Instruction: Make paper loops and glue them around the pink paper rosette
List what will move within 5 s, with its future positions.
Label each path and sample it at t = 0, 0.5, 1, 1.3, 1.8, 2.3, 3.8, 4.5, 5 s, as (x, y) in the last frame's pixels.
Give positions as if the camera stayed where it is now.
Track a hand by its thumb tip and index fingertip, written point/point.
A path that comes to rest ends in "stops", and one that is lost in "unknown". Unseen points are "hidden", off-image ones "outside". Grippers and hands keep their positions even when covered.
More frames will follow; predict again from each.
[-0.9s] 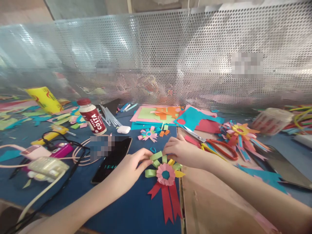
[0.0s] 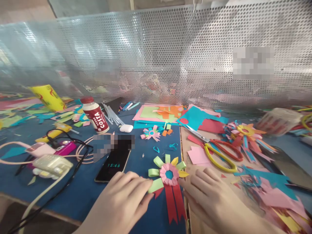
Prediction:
small light green paper loop: (168, 126) (168, 126) (168, 126) (168, 126) (168, 126) (168, 126) (168, 126) (168, 126) (172, 120)
left hand: (149, 189)/(154, 191) (152, 186)/(153, 189) (155, 186)/(156, 187) (154, 187)/(153, 190) (156, 186)/(156, 189) (155, 188)/(152, 192) (164, 212)/(167, 209) (168, 225)/(171, 185) (164, 214)/(163, 176)
right hand: (187, 192)/(179, 184) (181, 192)/(174, 184) (182, 192)/(175, 186) (182, 192)/(175, 186) (183, 191)/(174, 184) (183, 191)/(173, 182) (186, 180)/(177, 174) (173, 123)/(165, 125) (176, 123)/(172, 121)

